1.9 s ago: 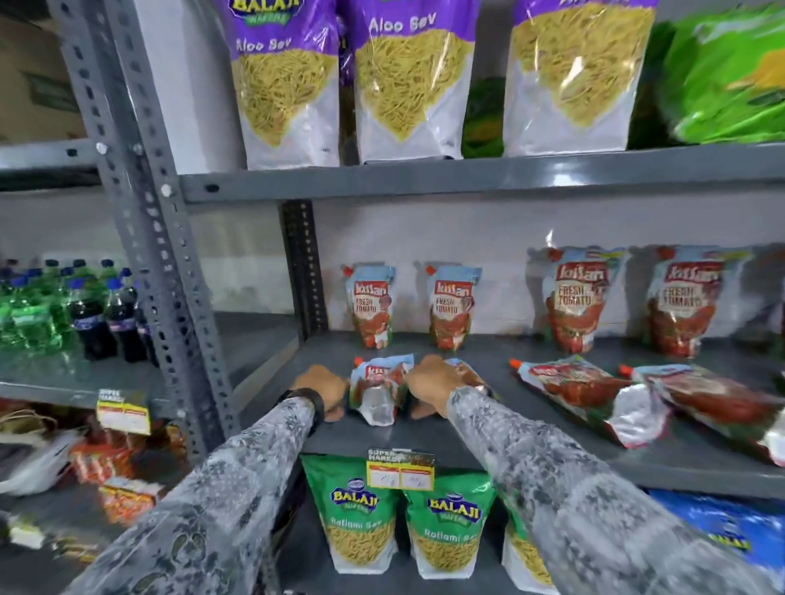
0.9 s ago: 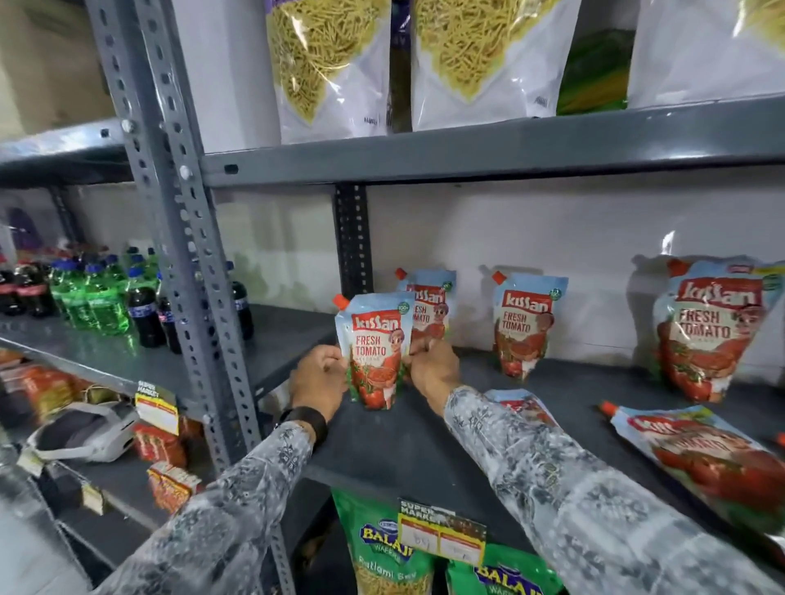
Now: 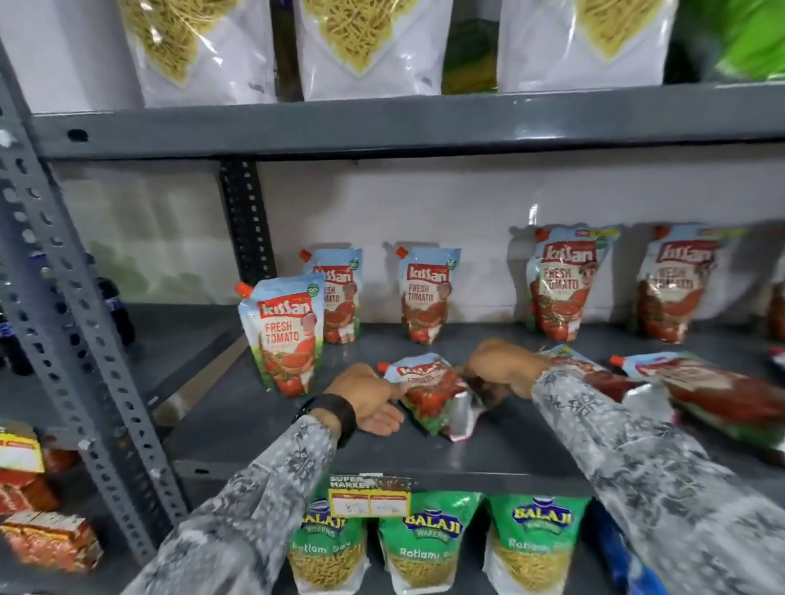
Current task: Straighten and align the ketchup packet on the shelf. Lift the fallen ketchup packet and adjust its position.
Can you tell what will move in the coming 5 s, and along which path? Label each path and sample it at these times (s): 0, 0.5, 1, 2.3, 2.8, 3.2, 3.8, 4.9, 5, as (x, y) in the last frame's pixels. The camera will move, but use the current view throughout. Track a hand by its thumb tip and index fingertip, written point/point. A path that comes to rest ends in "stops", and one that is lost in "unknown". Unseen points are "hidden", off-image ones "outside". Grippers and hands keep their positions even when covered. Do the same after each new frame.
small Kissan ketchup pouch: (432, 394) (425, 329) (402, 338) stops
large Kissan ketchup pouch: (610, 384) (610, 384) (610, 384) (619, 396) (618, 289) (591, 331) stops
large Kissan ketchup pouch: (711, 395) (711, 395) (711, 395) (711, 395) (711, 395) (711, 395) outside outside outside
left hand: (409, 387)/(393, 403) (398, 341)/(399, 336) (371, 349)/(374, 348) (554, 385)/(527, 388) (556, 300)/(547, 288) (546, 337)/(536, 324) (713, 370)/(687, 380) (770, 328)/(745, 292) (750, 350)/(723, 309)
right hand: (469, 380)/(471, 383) (454, 330)/(453, 326) (429, 336)/(438, 342) (617, 368)/(625, 379) (632, 292)/(644, 296) (623, 333)/(622, 339) (755, 349)/(748, 351) outside (783, 335)/outside

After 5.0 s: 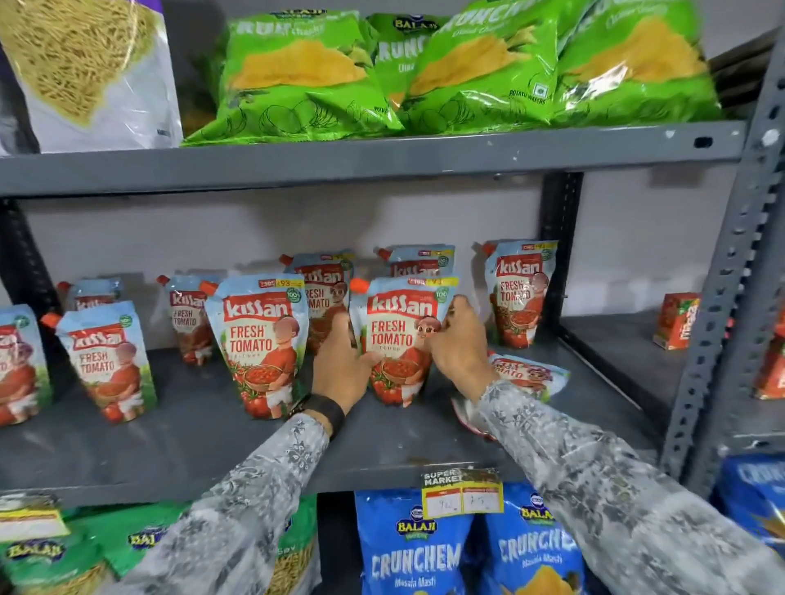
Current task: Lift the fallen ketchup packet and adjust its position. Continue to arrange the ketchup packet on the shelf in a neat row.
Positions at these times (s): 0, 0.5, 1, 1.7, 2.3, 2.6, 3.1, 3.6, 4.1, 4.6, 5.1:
large Kissan ketchup pouch: (401, 340) (398, 333) (398, 333) (398, 333) (398, 333) (398, 333) (398, 333) (398, 333) (398, 335) (430, 336) (431, 337)
large Kissan ketchup pouch: (518, 386) (518, 386) (504, 395) (517, 375) (529, 331) (529, 331) (541, 332) (559, 340) stops
left hand: (382, 354)/(364, 320) (369, 353)/(353, 335) (504, 364)/(475, 375) (518, 376)/(511, 372) (533, 349)/(513, 322) (522, 342)/(520, 331) (560, 366)/(534, 338) (464, 387)/(457, 357) (389, 378)/(365, 332) (419, 378)/(408, 339) (375, 387)/(359, 351)
right hand: (415, 340)/(432, 312) (455, 319)/(467, 284) (535, 377)/(540, 370) (556, 389)/(539, 359) (563, 341)/(581, 317) (548, 357)/(551, 338) (569, 358)/(570, 338) (538, 379)/(555, 355) (403, 378)/(423, 332) (436, 378)/(441, 339) (433, 388)/(455, 372)

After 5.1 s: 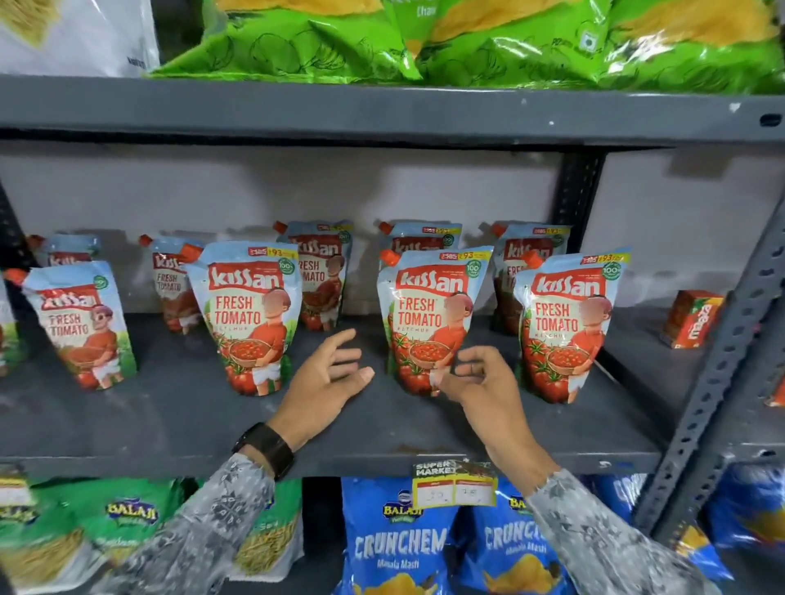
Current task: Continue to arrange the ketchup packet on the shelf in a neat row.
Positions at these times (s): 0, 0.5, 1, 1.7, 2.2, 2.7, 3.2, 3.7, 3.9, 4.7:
small Kissan ketchup pouch: (6, 337) (6, 337) (6, 337) (6, 337) (6, 337) (6, 337) (6, 337) (1, 320) (15, 321) (45, 324)
large Kissan ketchup pouch: (248, 317) (249, 317) (276, 318) (303, 316) stops
left hand: (370, 371)/(355, 331) (223, 351)/(197, 303) (257, 359)/(246, 313) (275, 359)/(265, 319) (39, 359)/(15, 342) (68, 360)/(63, 317) (58, 366)/(64, 322) outside outside outside
right hand: (431, 375)/(456, 360) (253, 361)/(293, 307) (275, 364)/(299, 323) (290, 362)/(334, 318) (138, 377)/(164, 347) (99, 364)/(128, 335) (120, 368)/(151, 343) outside outside/(0, 318) outside/(26, 331)

